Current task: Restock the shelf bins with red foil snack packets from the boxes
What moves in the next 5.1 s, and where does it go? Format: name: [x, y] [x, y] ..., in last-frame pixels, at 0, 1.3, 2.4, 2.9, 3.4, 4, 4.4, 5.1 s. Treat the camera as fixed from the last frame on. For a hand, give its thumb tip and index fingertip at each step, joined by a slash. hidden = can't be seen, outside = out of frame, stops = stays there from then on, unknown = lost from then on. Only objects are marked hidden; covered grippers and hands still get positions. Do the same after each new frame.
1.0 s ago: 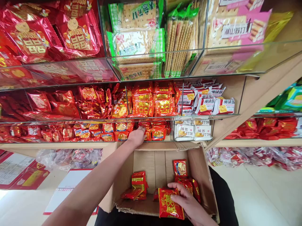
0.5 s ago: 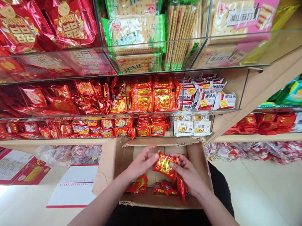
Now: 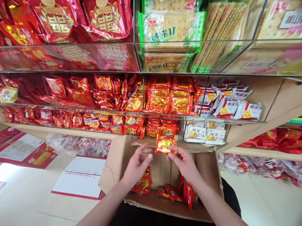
red foil packet with gold lettering: [166, 145] [152, 124] [154, 124] [153, 125] [152, 125] hidden hidden hidden
left hand: [150, 155]/[147, 146] [126, 157]/[121, 146] stops
right hand: [169, 154]/[167, 149] [155, 127]/[154, 122] [159, 129]/[155, 124] [159, 121]/[160, 121] [156, 120]/[158, 120] [153, 126]/[152, 120] [151, 122]/[151, 118] [149, 124]/[148, 120]

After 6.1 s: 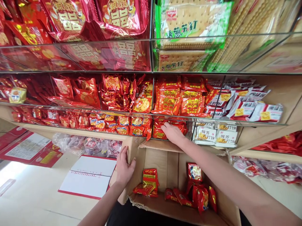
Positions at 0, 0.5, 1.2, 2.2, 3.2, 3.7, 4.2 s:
small stack of red and gold foil packets: [151, 176] [151, 176] [151, 176] [151, 176] [151, 176] [152, 177] [175, 183]
left hand: [133, 158]/[127, 146] [133, 157]/[127, 146] [132, 158]/[127, 146] [132, 158]/[127, 146] [133, 157]/[127, 146] [134, 157]/[129, 146] [161, 175]/[159, 162]
right hand: [165, 129]/[163, 130] [157, 138]/[160, 135] [161, 133]/[158, 131] [160, 134]/[159, 127] [167, 133]/[169, 132] [152, 183]/[154, 171] [178, 191]/[177, 176]

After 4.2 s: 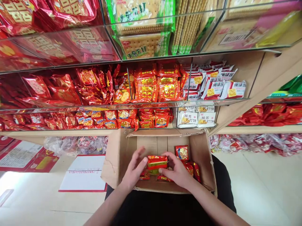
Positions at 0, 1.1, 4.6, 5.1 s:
small stack of red and gold foil packets: [157, 163] [166, 165] hidden hidden
left hand: [145, 159]/[144, 149] [160, 157]/[162, 154] [129, 134]/[128, 134] [129, 134]/[129, 134]
right hand: [161, 170]/[160, 158] [172, 159]/[171, 147] [165, 103]/[166, 105] [188, 173]/[175, 167]

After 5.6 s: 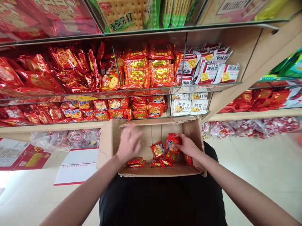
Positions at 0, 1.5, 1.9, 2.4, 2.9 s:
red cracker packet with blue label: [173, 143] [160, 151] [159, 151] [159, 151] hidden
red foil packet with gold lettering: hidden [176, 151] [176, 151] [176, 154] [168, 150]
red cracker packet with blue label: [158, 149] hidden [147, 151] [142, 150] [142, 150]
left hand: [139, 141]/[141, 133] [160, 152]/[156, 143] [145, 153]/[143, 142] [163, 154]/[162, 142] [167, 147]/[165, 144]
right hand: [173, 144]/[175, 138] [167, 156]/[166, 151] [185, 151]/[181, 151] [180, 148]/[181, 149] [177, 144]/[175, 147]

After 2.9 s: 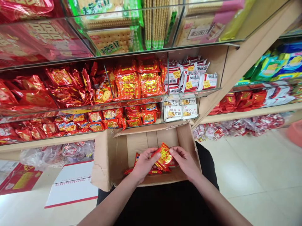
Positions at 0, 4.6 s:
red foil packet with gold lettering: [163, 157] [133, 113]
left hand: [162, 154]/[160, 151] [111, 145]/[112, 140]
right hand: [171, 150]/[169, 153] [149, 105]/[149, 106]

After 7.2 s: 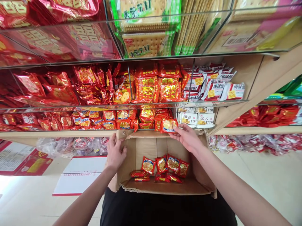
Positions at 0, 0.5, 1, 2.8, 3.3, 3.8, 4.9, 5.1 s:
red cracker packet with blue label: [169, 126] [167, 113] hidden hidden hidden hidden hidden hidden
red cracker packet with blue label: [173, 164] [173, 164] [173, 164] [173, 164] [173, 164] [173, 164] [171, 140] [174, 137]
right hand: [173, 127]/[177, 127] [169, 108]/[169, 106] [162, 108]/[161, 110] unknown

